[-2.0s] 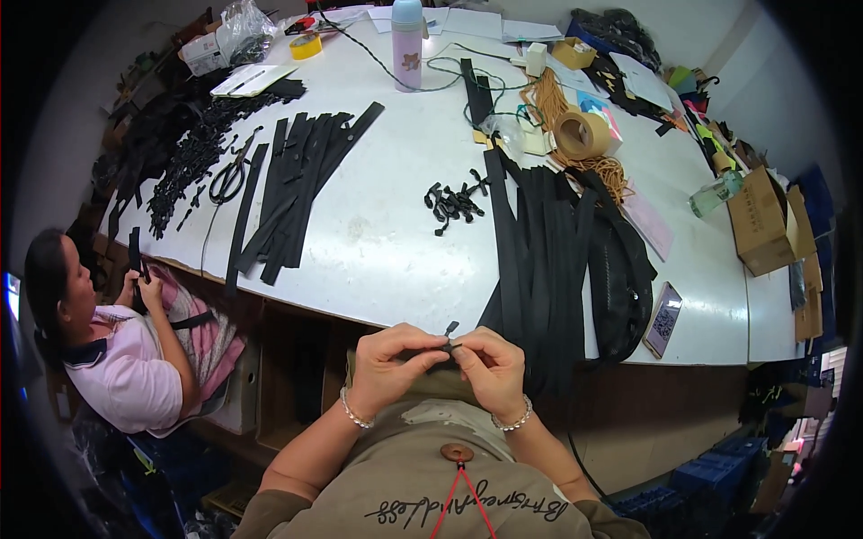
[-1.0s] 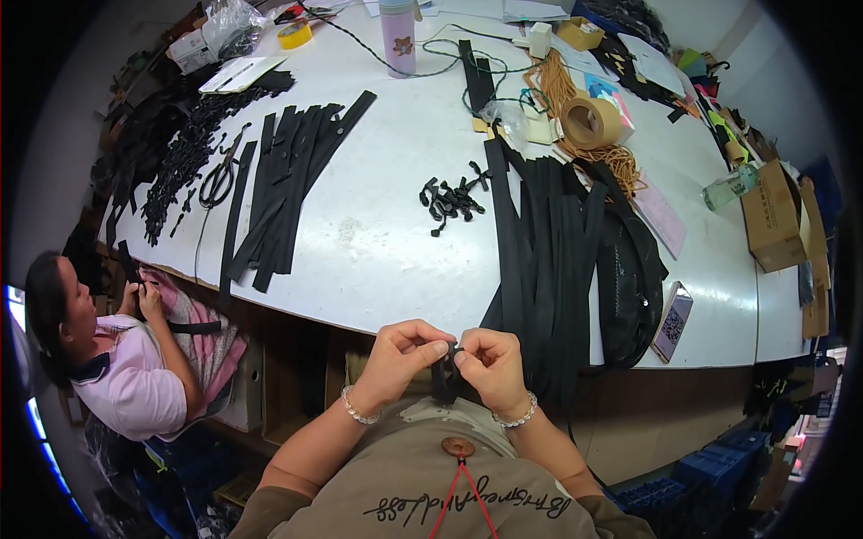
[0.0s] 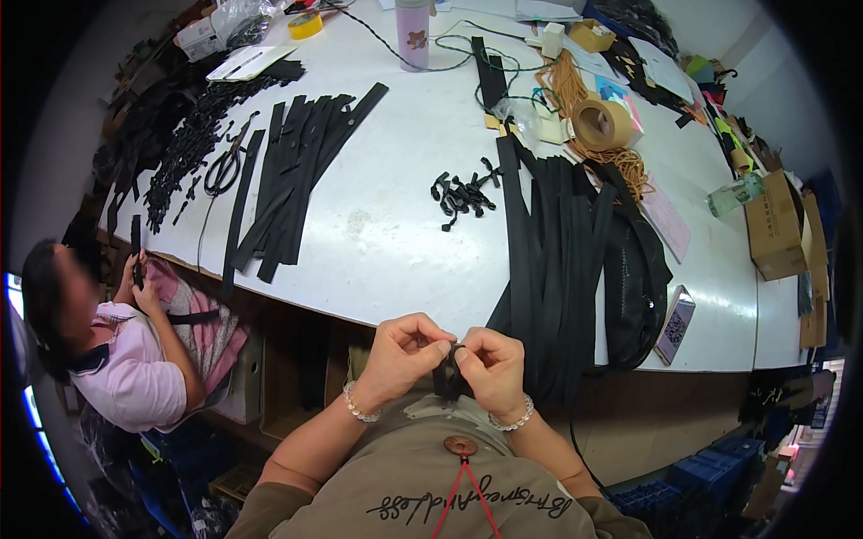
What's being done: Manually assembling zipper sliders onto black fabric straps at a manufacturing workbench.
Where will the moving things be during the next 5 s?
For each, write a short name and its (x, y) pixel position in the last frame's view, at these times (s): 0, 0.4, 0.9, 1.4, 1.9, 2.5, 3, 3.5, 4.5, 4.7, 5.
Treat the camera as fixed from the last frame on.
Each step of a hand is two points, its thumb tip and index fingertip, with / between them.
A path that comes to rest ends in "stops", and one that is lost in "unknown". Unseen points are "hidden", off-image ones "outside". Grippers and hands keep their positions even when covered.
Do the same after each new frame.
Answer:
black zipper strap: (446, 377) (444, 380) (444, 381) (446, 383) (446, 369) (446, 349) (437, 349) (450, 363) (438, 354) stops
black zipper slider with pull tab: hidden hidden hidden hidden (444, 316) (453, 328) stops
left hand: (447, 347)/(448, 344) (446, 349)/(449, 345) (446, 347)/(449, 347) (446, 349)/(448, 349) (442, 340)/(448, 326) (445, 347)/(447, 324) (449, 350)/(451, 330) (443, 362)/(445, 354) (457, 356)/(455, 349) stops
right hand: (461, 351)/(468, 365) (462, 351)/(463, 367) (461, 354)/(464, 369) (460, 354)/(466, 369) (459, 343)/(457, 350) (458, 345)/(454, 345) (465, 348)/(467, 341) (461, 362)/(464, 348) (472, 346)/(472, 332) stops

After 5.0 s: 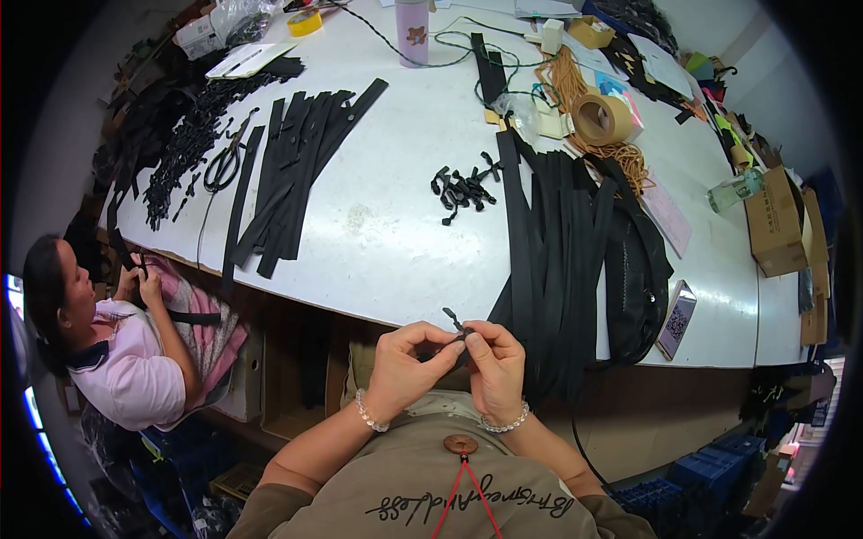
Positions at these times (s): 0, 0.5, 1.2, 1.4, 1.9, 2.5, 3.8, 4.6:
black zipper strap: (436, 349) (434, 349) (439, 350) (445, 352) (450, 356) (449, 357) (445, 355) (446, 377)
left hand: (459, 349)/(455, 345) (456, 347)/(453, 344) (456, 348)/(454, 345) (454, 350)/(453, 346) (453, 354)/(451, 348) (454, 355)/(451, 349) (444, 343)/(449, 321) (444, 339)/(454, 339)
right hand: (472, 340)/(470, 327) (470, 342)/(470, 330) (473, 343)/(476, 332) (470, 347)/(470, 336) (473, 346)/(473, 333) (471, 347)/(468, 335) (460, 355)/(463, 353) (462, 355)/(466, 368)

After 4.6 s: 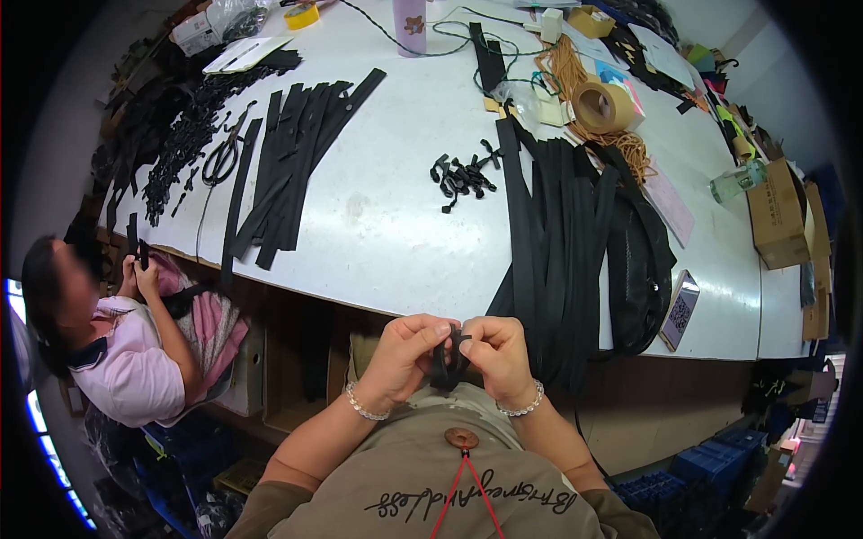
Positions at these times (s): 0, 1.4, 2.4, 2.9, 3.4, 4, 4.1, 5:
black zipper strap: (446, 367) (445, 364) (443, 349) (451, 360) (454, 363) (446, 356) (444, 354) (441, 351)
left hand: (444, 328)/(454, 328) (444, 328)/(450, 327) (437, 317)/(444, 312) (439, 319)/(446, 317) (444, 322)/(451, 322) (440, 322)/(445, 318) (441, 324)/(445, 322) (440, 327)/(441, 326)
right hand: (463, 345)/(467, 358) (457, 336)/(461, 347) (456, 333)/(451, 337) (454, 330)/(455, 348) (456, 333)/(463, 351) (455, 335)/(458, 346) stops

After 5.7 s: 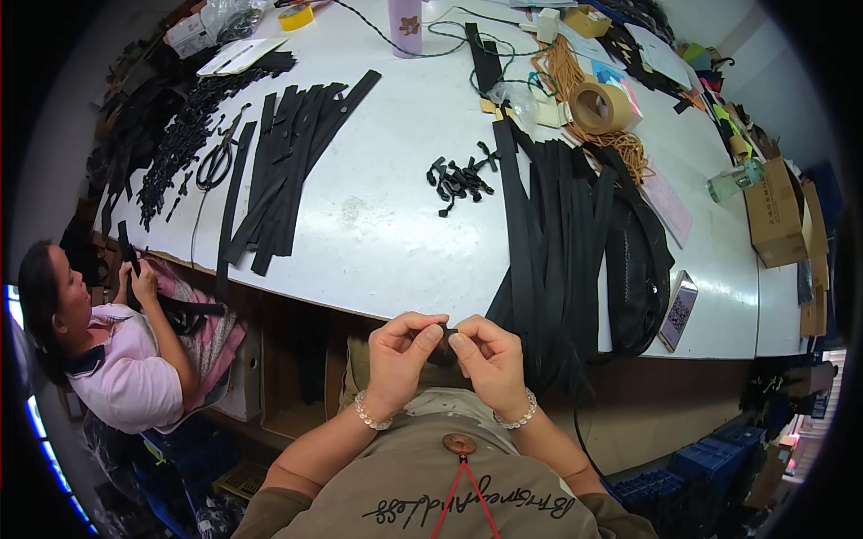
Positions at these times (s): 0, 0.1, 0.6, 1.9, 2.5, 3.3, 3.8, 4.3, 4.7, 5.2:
black zipper strap: (444, 349) (444, 349) (447, 349) (450, 357) (453, 341) (450, 332) (451, 345) (456, 355) (451, 350) (457, 355)
black zipper slider with pull tab: (445, 326) (446, 326) (451, 323) (457, 335) (461, 322) (459, 323) (458, 324) (462, 324) (447, 320) (454, 323)
left hand: (438, 332)/(443, 322) (440, 333)/(447, 320) (448, 351)/(443, 332) (451, 341)/(460, 328) (452, 330)/(458, 320) (443, 321)/(451, 305) (448, 330)/(455, 319) (452, 341)/(459, 331) (448, 346)/(446, 329) (441, 355)/(440, 352)
right hand: (455, 342)/(455, 347) (456, 342)/(456, 346) (464, 341)/(462, 337) (464, 346)/(470, 345) stops

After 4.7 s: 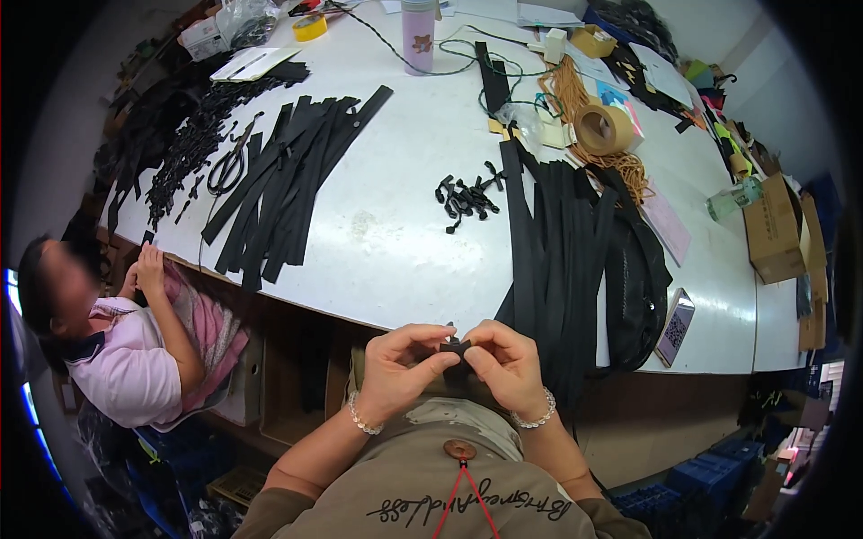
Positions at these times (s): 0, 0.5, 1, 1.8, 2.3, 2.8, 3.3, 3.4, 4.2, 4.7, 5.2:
black zipper strap: (456, 361) (461, 366) (461, 365) (457, 366) (452, 368) (453, 358) (452, 349) (453, 349) (450, 354) (443, 360) (446, 376)
left hand: (453, 357)/(451, 341) (445, 366)/(445, 363) (447, 366)/(445, 358) (452, 369)/(456, 358) (449, 362)/(451, 350) (447, 349)/(447, 335) (443, 339)/(442, 328) (446, 339)/(446, 328) (439, 348)/(438, 336) (439, 340)/(438, 330) (456, 344)/(450, 343)
right hand: (468, 353)/(468, 353) (472, 363)/(472, 354) (470, 363)/(471, 355) (468, 366)/(469, 363) (469, 359)/(466, 360) (463, 343)/(464, 347) (459, 338)/(461, 340) (460, 335)/(462, 339) (471, 339)/(461, 325) (454, 348)/(446, 327) (452, 352)/(443, 348)

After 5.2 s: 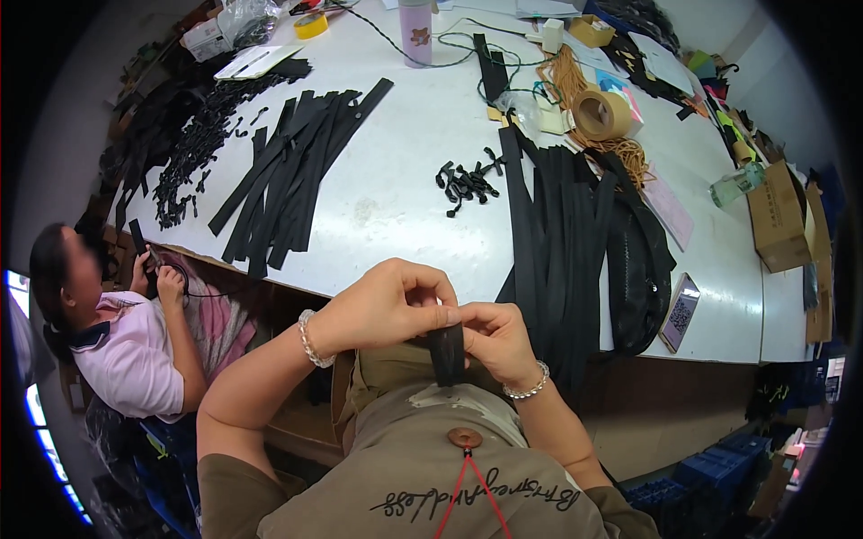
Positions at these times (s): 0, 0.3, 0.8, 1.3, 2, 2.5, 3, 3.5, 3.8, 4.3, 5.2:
black zipper strap: (446, 353) (453, 357) (451, 360) (452, 358) (447, 337) (462, 329) (464, 326) (465, 342) (463, 349) (465, 360) (458, 358)
left hand: (454, 320)/(450, 320) (453, 305)/(449, 318) (446, 300)/(444, 319) (446, 300)/(443, 318) (445, 314)/(452, 305) (460, 324)/(464, 303) (466, 344)/(467, 308) (472, 336)/(463, 283) (473, 331)/(474, 295) (472, 339)/(474, 315) (465, 330)/(464, 317)
right hand: (452, 330)/(443, 326) (448, 328)/(441, 326) (448, 336)/(439, 332) (454, 340)/(444, 340) (453, 336)/(443, 338) (466, 330)/(455, 326) (474, 314)/(472, 308) (480, 301)/(477, 295) (474, 312)/(474, 305) (480, 320)/(481, 315) (480, 317)/(476, 304)

